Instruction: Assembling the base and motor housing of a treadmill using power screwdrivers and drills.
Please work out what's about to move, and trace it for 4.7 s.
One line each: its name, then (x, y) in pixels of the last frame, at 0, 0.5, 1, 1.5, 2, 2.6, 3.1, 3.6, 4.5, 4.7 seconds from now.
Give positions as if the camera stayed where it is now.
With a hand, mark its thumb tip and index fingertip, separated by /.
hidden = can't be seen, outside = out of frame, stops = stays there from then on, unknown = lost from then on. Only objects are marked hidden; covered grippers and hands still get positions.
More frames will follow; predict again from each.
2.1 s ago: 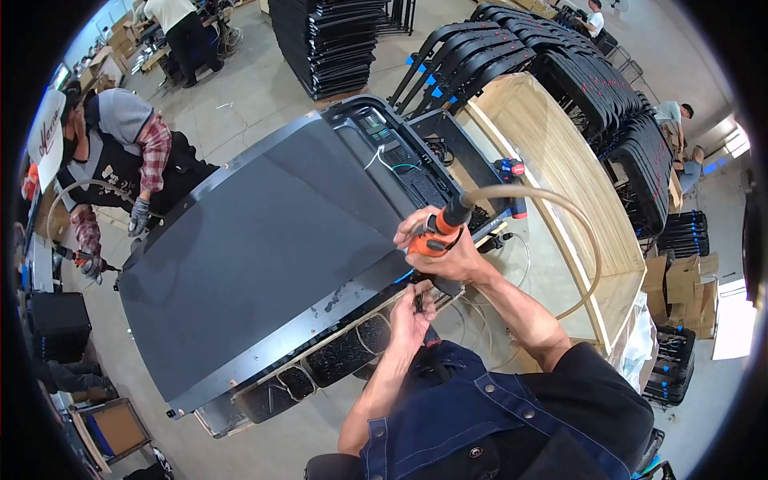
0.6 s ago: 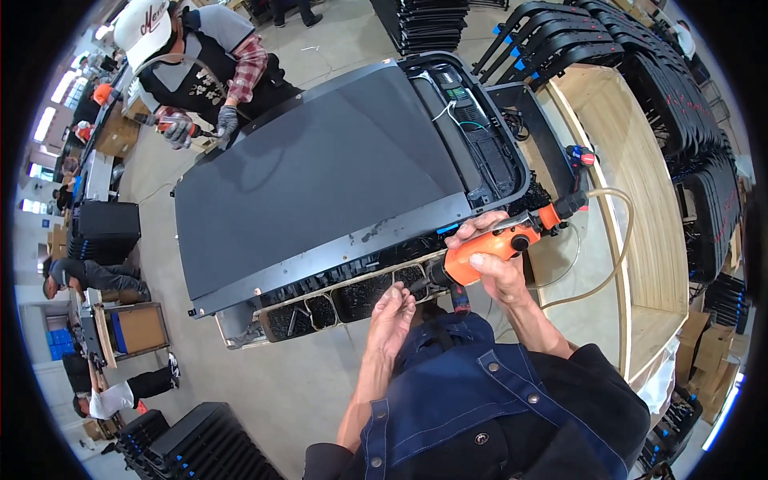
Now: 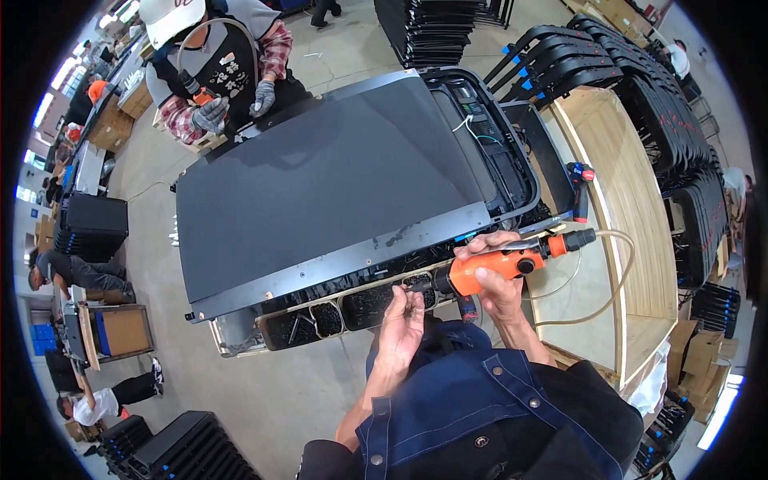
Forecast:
orange pneumatic screwdriver: (498, 265) (414, 263) (372, 252) (385, 241) (380, 263) (303, 287) (237, 293) (240, 286) (250, 287) (208, 298)
left hand: (393, 290)/(404, 288) (377, 260)/(389, 261) (378, 294)/(393, 292) (339, 308)/(354, 300) (328, 317)/(335, 309) (291, 302)/(297, 303) (290, 312)/(299, 308) (275, 328)/(284, 323) (242, 328)/(247, 324) (221, 322)/(227, 321)
right hand: (477, 274)/(492, 239) (385, 268)/(401, 236) (350, 265)/(342, 243) (355, 258)/(361, 221) (369, 275)/(373, 236) (286, 297)/(293, 262) (232, 307)/(221, 288) (237, 303)/(224, 284) (238, 290)/(246, 262) (201, 303)/(204, 273)

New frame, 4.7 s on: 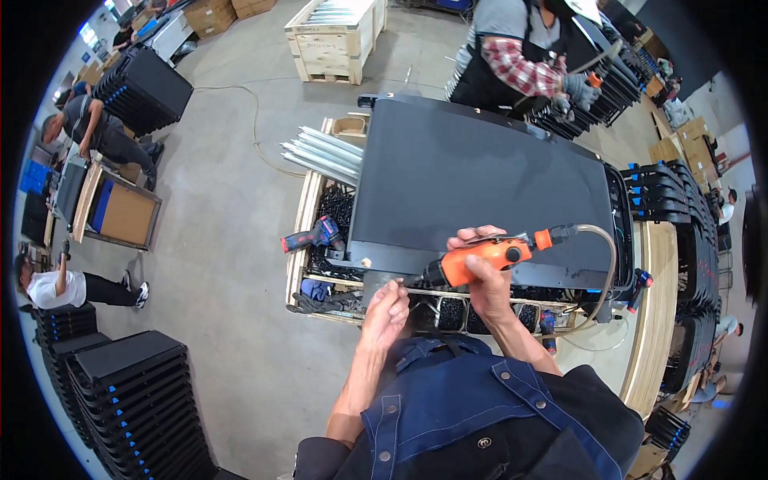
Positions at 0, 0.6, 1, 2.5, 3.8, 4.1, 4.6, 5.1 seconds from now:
orange pneumatic screwdriver: (482, 258) (372, 246) (370, 245) (582, 319) hidden hidden hidden hidden
steel roller with black pulley: hidden hidden hidden hidden (603, 285) (606, 288) (647, 306) (655, 335)
left hand: (389, 281)/(400, 283) (376, 283)/(389, 295) (379, 293)/(390, 308) (467, 324)/(465, 326) (645, 263)/(643, 260) (647, 264)/(646, 262) (654, 284)/(660, 275) (670, 343)/(671, 331)
right hand: (470, 259)/(481, 229) (349, 264)/(342, 240) (350, 267)/(345, 241) (582, 320)/(584, 319) (590, 287)/(586, 288) (591, 284)/(587, 288) (650, 326)/(644, 322) (671, 319)/(660, 318)

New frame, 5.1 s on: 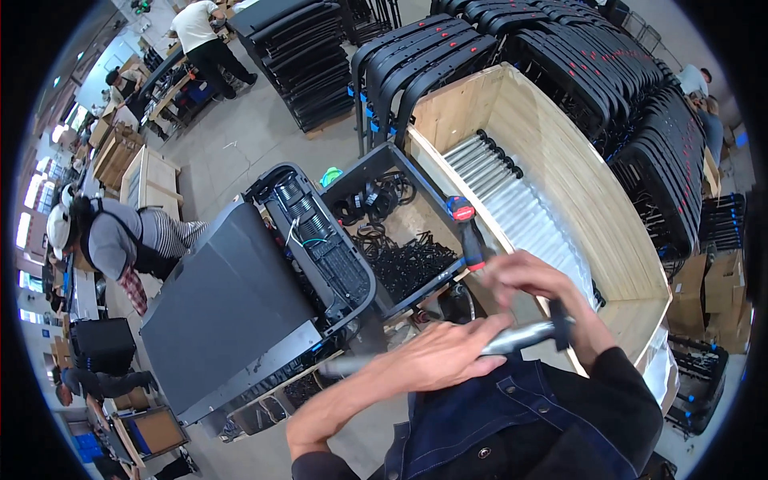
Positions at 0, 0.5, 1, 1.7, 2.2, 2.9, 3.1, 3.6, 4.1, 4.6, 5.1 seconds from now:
steel roller with black pulley: (462, 348) (351, 345) (368, 327) (389, 358) (265, 300) (219, 204) hidden hidden hidden hidden hidden
small black drive belt: hidden hidden (371, 222) (371, 325) (299, 220) (235, 165) (217, 204) (217, 210) (238, 193) (260, 177) (260, 176)
left hand: (494, 361)/(498, 323) (339, 328)/(356, 322) (366, 287)/(372, 287) (379, 330)/(361, 309) (311, 230)/(290, 222) (215, 231)/(207, 221) (230, 277)/(219, 273) (318, 344)/(317, 346) (331, 345)/(330, 349) (336, 327)/(335, 334) (332, 321)/(325, 329)
right hand: (501, 285)/(486, 288) (371, 233)/(367, 224) (382, 220)/(374, 217) (389, 328)/(389, 316) (303, 236)/(297, 210) (227, 166)/(245, 173) (205, 213)/(231, 210) (213, 205)/(232, 199) (231, 197)/(252, 193) (258, 182)/(268, 185) (275, 159)/(280, 163)

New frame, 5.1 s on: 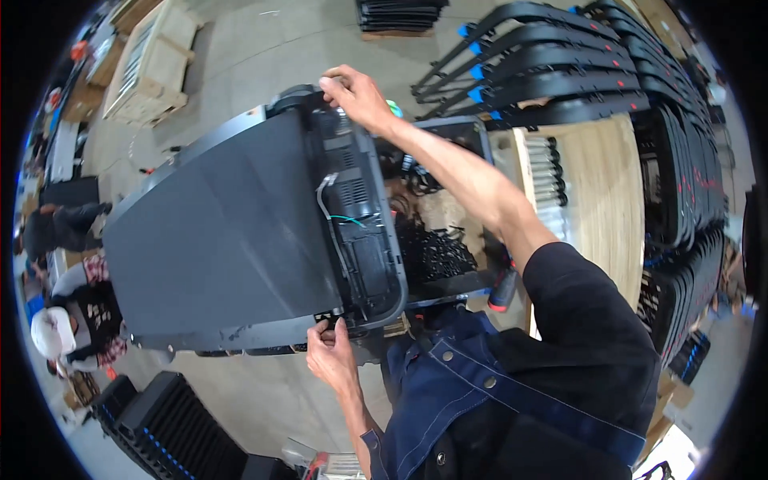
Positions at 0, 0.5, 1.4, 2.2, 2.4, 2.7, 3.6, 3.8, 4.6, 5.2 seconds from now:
blue and red cordless drill with long bit: (505, 278) (505, 278) (505, 278) (505, 278) (505, 278) (505, 278) (505, 278) (505, 278) (519, 257) (467, 335)
left hand: (339, 323)/(327, 326) (342, 327)/(332, 329) (290, 313)/(285, 307) (290, 313)/(284, 305) (303, 316)/(301, 308) (335, 312)/(348, 307) (334, 319)/(338, 307) (335, 314)/(335, 306) (336, 318)/(338, 310) (334, 321)/(335, 311)
right hand: (329, 84)/(333, 89) (432, 245)/(428, 240) (420, 240)/(419, 233) (442, 230)/(439, 232) (432, 271)/(424, 270) (382, 315)/(383, 312) (355, 323)/(358, 315) (355, 321)/(360, 313) (504, 272)/(519, 266) (450, 354)/(451, 333)

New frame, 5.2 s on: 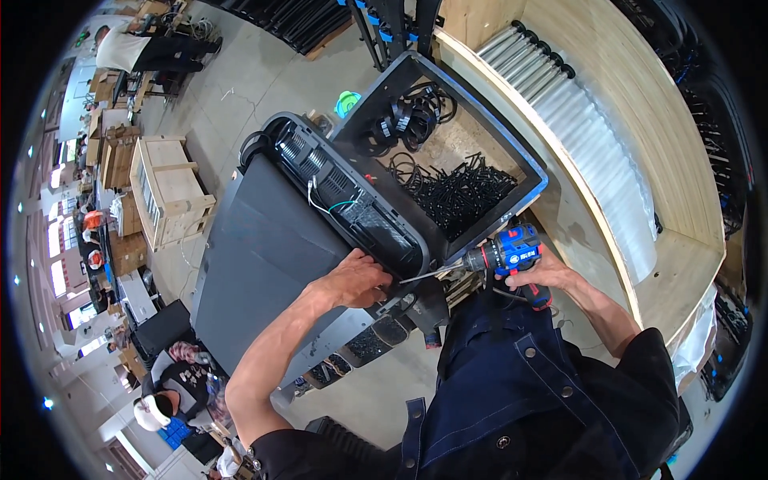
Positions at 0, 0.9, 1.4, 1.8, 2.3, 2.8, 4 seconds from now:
black treadmill base: (288, 252) (288, 252) (288, 252) (288, 252) (288, 252) (288, 252) (270, 340)
blue and red cordless drill with long bit: (514, 253) (495, 220) (486, 219) (484, 216) (542, 177) (518, 126) hidden
left hand: (382, 299)/(382, 290) (379, 300)/(382, 291) (380, 301)/(386, 281) (321, 290)/(308, 278) (354, 301)/(353, 292) (350, 325)/(329, 311) (265, 425)/(248, 424)
right hand: (509, 283)/(501, 259) (507, 252)/(491, 230) (499, 253)/(489, 241) (493, 252)/(484, 235) (526, 203)/(528, 183) (510, 140)/(520, 124) (325, 432)/(312, 403)

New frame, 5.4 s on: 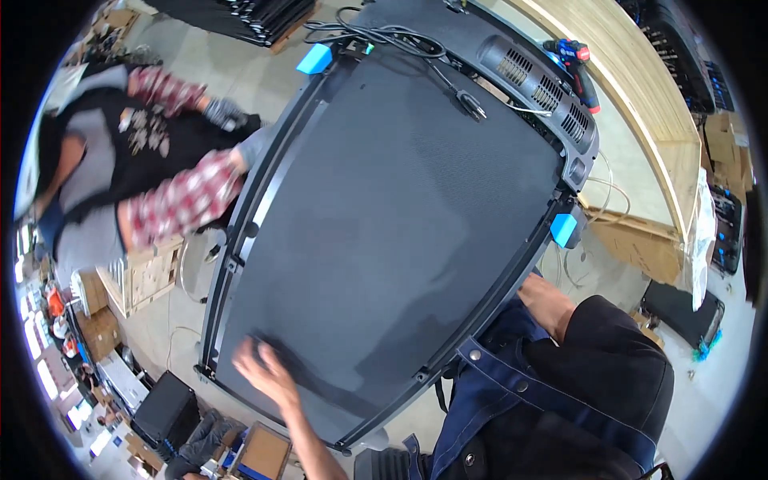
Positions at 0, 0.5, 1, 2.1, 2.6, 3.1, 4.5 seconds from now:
black treadmill base: (390, 216) (358, 221) stops
blue and red cordless drill: (532, 326) (532, 326) (532, 326) (554, 275) (559, 267) (556, 273) (598, 204)
left hand: (265, 345)/(250, 338) (353, 408)/(341, 404) (355, 409)/(344, 406) (491, 288)/(483, 286) (489, 306)/(485, 300) (496, 328)/(490, 319) (502, 259)/(497, 268)
right hand: (485, 258)/(476, 261) (486, 241)/(483, 233) (515, 308)/(504, 277) (572, 285)/(552, 271) (575, 287)/(562, 272) (569, 297)/(553, 282) (597, 239)/(584, 211)

